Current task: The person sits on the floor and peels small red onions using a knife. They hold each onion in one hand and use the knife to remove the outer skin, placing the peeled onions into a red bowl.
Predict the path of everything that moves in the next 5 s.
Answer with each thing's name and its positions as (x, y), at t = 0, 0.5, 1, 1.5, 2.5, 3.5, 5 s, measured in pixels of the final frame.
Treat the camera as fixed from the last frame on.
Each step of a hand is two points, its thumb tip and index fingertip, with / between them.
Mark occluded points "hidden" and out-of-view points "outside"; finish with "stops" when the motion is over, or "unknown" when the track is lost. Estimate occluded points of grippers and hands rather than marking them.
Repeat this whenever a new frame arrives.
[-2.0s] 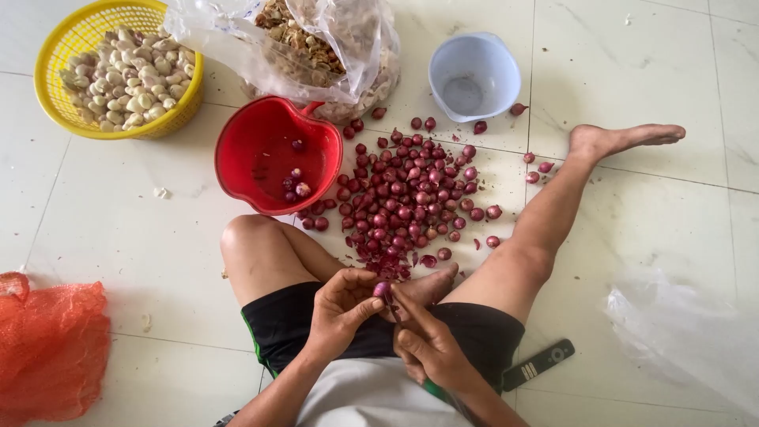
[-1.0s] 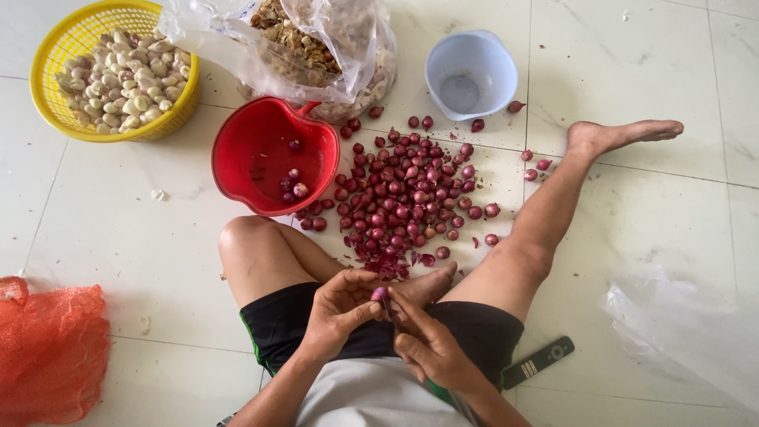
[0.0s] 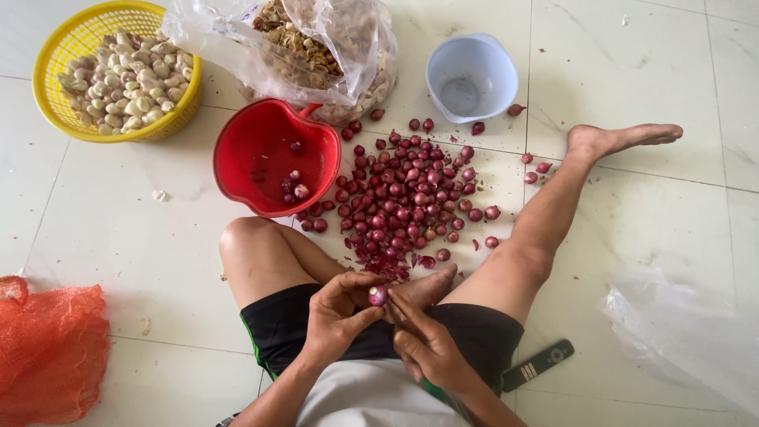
right hand: (397, 336)/(388, 291) (393, 334)/(387, 285) (391, 333)/(386, 284) (402, 323)/(397, 275) (390, 333)/(384, 285) (390, 335)/(387, 280) (395, 333)/(388, 279)

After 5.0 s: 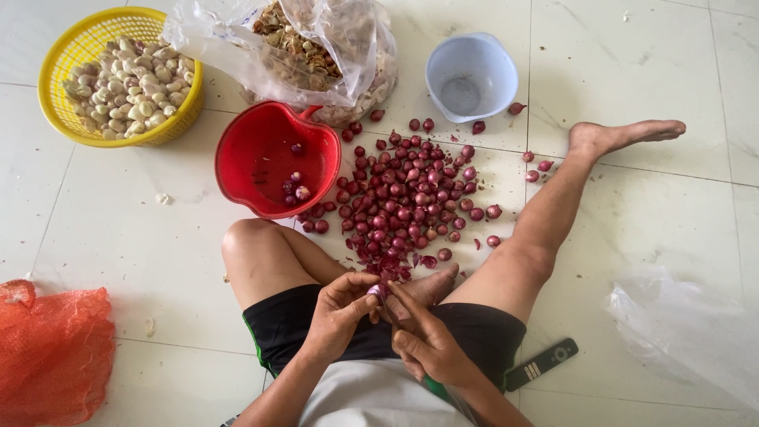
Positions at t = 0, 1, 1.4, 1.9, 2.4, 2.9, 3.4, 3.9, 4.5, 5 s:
green-handled knife: (414, 350) (420, 350) (420, 346) (416, 351) (415, 340) (411, 342) (409, 343) (415, 343) (418, 335) (407, 343)
small red onion: (376, 293) (375, 298) (378, 301) (376, 287) (385, 297) (408, 291) (411, 313) (353, 326) (337, 337) (351, 325)
left hand: (374, 301)/(377, 280) (372, 308)/(373, 282) (372, 309)/(373, 284) (376, 311)/(373, 280) (380, 315)/(374, 286) (381, 310)/(373, 284) (383, 308)/(376, 284) (376, 310)/(367, 286) stops
right hand: (395, 333)/(389, 281) (402, 328)/(390, 288) (403, 316)/(395, 274) (399, 336)/(389, 283) (400, 316)/(396, 275) (394, 323)/(390, 280) (393, 331)/(388, 286) (401, 328)/(394, 281) (406, 309)/(401, 270) (390, 336)/(383, 290)

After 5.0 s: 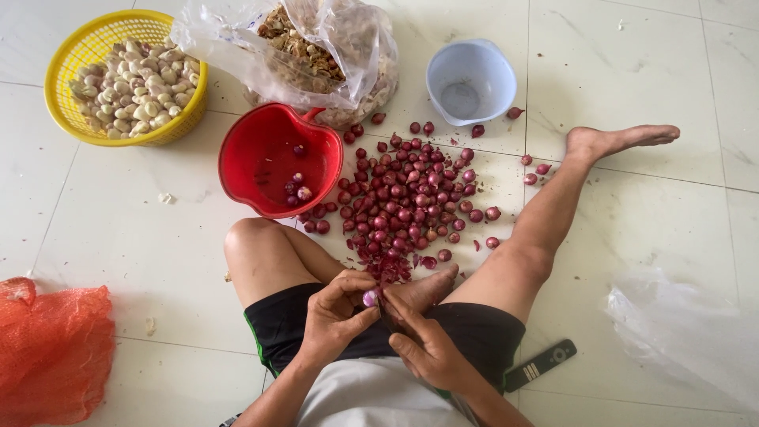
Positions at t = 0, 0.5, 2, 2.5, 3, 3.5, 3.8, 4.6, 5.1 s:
green-handled knife: (408, 345) (407, 344) (418, 337) (425, 335) (426, 334) (420, 332) (414, 339) (411, 342) (426, 340)
small red onion: (370, 299) (371, 298) (381, 299) (317, 233) (295, 169) stops
small red onion: (323, 227) (323, 227) (323, 227) (319, 228) (318, 229) (358, 253) (383, 280) (381, 294) (376, 288)
left hand: (377, 314)/(376, 289) (376, 314)/(373, 289) (379, 315)/(381, 285) (314, 239)/(315, 227) (318, 238)/(322, 228) (355, 260)/(356, 243) (381, 296)/(380, 270) (390, 311)/(383, 289) (371, 309)/(376, 273)
right hand: (391, 338)/(383, 292) (390, 340)/(383, 290) (407, 307)/(401, 270) (412, 302)/(416, 270) (411, 300)/(411, 279) (407, 299)/(400, 276) (397, 322)/(397, 275) (397, 328)/(391, 289) (420, 301)/(412, 271)

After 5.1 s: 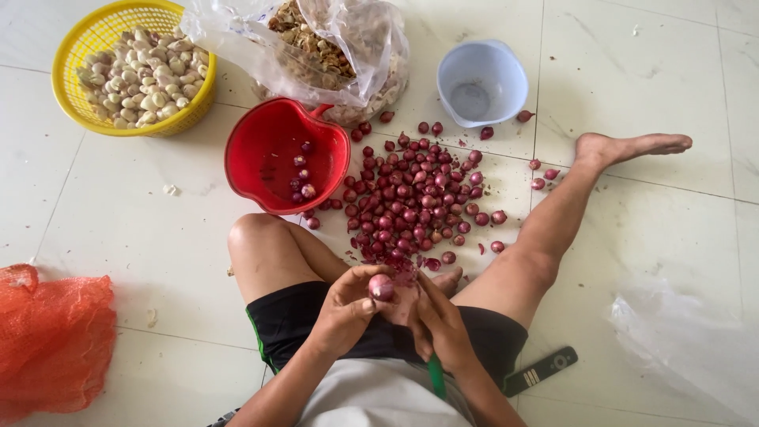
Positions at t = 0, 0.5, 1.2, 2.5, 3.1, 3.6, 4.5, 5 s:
green-handled knife: (427, 339) (413, 342) (410, 339) (413, 344) (411, 343) (424, 337) stops
left hand: (373, 307)/(380, 270) (381, 301)/(380, 270) (388, 308)/(382, 280) (388, 311)/(380, 271) (383, 307)/(379, 276) (384, 308)/(382, 275) (384, 299)/(380, 268) (380, 294)/(379, 269)
right hand: (423, 300)/(415, 268) (403, 325)/(399, 277) (403, 311)/(396, 281) (407, 323)/(392, 278) (397, 337)/(396, 286) (416, 314)/(413, 275) (416, 314)/(406, 273) (418, 310)/(412, 269)

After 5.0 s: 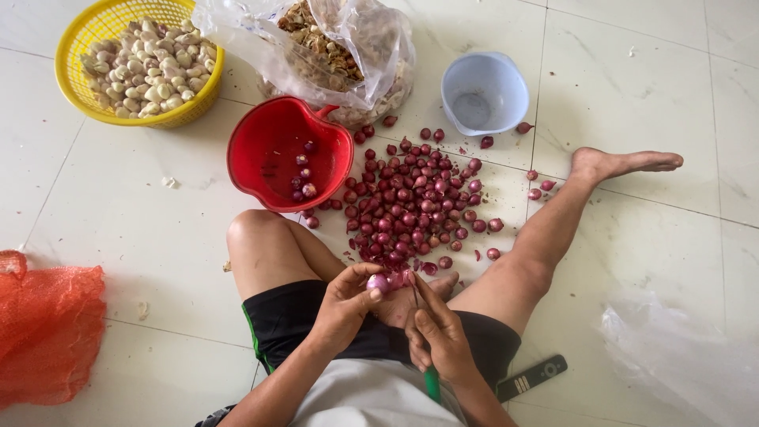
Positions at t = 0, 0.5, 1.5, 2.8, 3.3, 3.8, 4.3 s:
left hand: (379, 295)/(379, 270) (375, 292)/(384, 265) (388, 311)/(383, 277) (388, 306)/(379, 275) (386, 309)/(377, 279) (374, 294)/(380, 269) (377, 292)/(379, 267)
right hand: (417, 312)/(412, 272) (427, 306)/(426, 264) (398, 328)/(398, 281) (396, 335)/(397, 286) (406, 324)/(405, 282) (417, 318)/(412, 276) (409, 315)/(400, 275)

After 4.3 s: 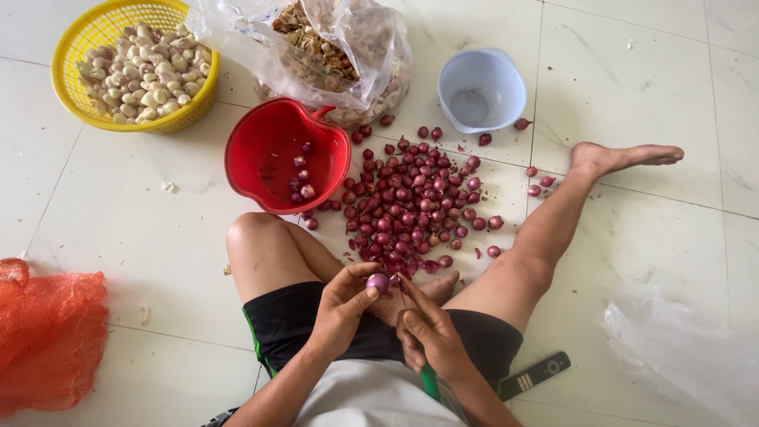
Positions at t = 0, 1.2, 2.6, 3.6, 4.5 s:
small red onion: (378, 283) (305, 134) stops
small red onion: (312, 223) (314, 228) (400, 294) (388, 284) (395, 294)
left hand: (375, 292)/(378, 267) (324, 228)/(318, 232) (398, 312)/(394, 292) (381, 294)/(383, 272) (396, 306)/(387, 297)
right hand: (408, 314)/(398, 275) (412, 306)/(414, 278) (406, 330)/(398, 292) (417, 318)/(417, 272) (404, 320)/(395, 287)

